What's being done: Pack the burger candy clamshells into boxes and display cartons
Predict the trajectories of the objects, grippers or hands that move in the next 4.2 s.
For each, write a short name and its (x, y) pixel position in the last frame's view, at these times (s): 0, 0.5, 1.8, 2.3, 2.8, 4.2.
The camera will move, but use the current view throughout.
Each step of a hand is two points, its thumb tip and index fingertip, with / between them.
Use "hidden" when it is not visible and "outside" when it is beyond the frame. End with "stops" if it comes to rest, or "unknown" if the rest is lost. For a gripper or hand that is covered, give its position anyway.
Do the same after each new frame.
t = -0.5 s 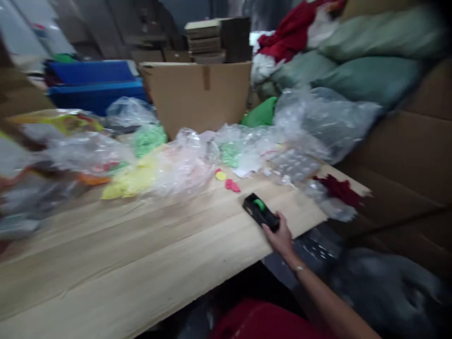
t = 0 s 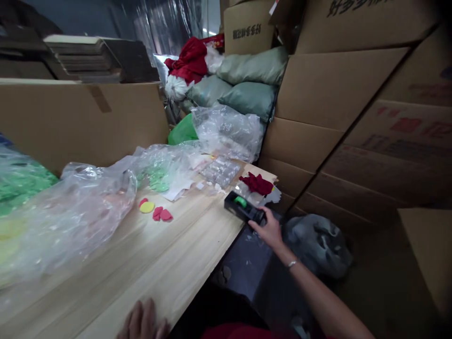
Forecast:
black and green tape dispenser: (245, 208) (269, 177) hidden hidden hidden hidden
right hand: (251, 220)/(257, 209) (269, 178)/(276, 176) unknown

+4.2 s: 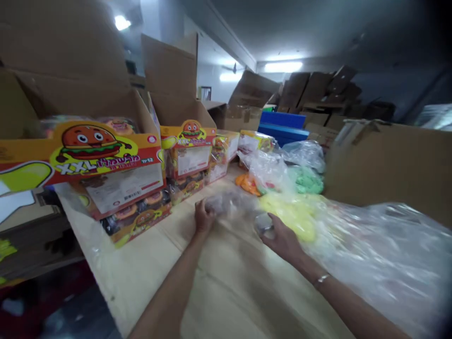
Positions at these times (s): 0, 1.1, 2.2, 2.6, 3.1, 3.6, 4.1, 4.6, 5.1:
stack of clear clamshells: (222, 204) (253, 291) stops
right hand: (263, 235)/(265, 215) outside unknown

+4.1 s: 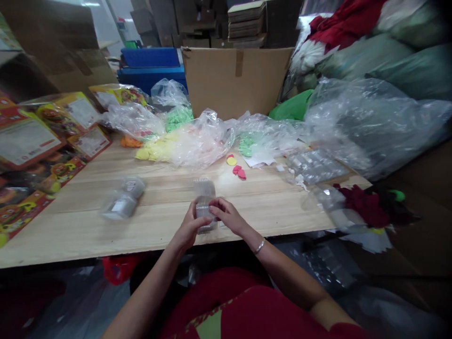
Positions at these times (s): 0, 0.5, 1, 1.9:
stack of clear clamshells: (205, 204) (209, 197) (208, 199) (214, 200)
left hand: (210, 217)/(204, 199) (215, 209)/(206, 192) (222, 218)/(206, 195) (226, 217)/(209, 196)
right hand: (209, 208)/(210, 207) (245, 200)/(245, 202) (214, 208)/(214, 204) (257, 203)/(258, 196)

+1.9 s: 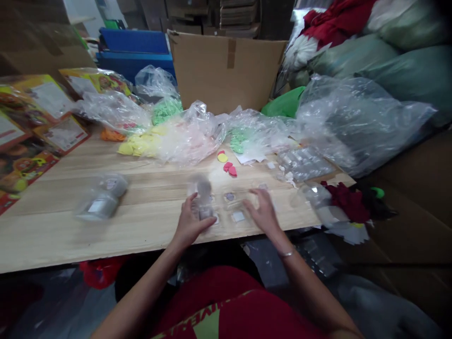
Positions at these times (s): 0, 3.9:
stack of clear clamshells: (202, 201) (181, 194)
clear labelled clamshell: (260, 199) (249, 201)
left hand: (214, 218)/(197, 196) (189, 202)/(176, 192)
right hand: (246, 203)/(248, 195) (304, 211)/(310, 204)

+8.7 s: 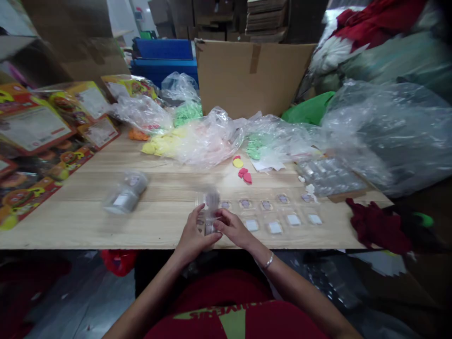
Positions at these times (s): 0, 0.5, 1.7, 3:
stack of clear clamshells: (208, 213) (177, 213) (174, 213) (150, 217)
left hand: (221, 233)/(206, 207) (184, 230)/(173, 211) (180, 227)/(174, 211) (159, 227)/(153, 214)
right hand: (213, 223)/(210, 219) (185, 219)/(189, 214) (199, 225)/(194, 205) (186, 221)/(187, 217)

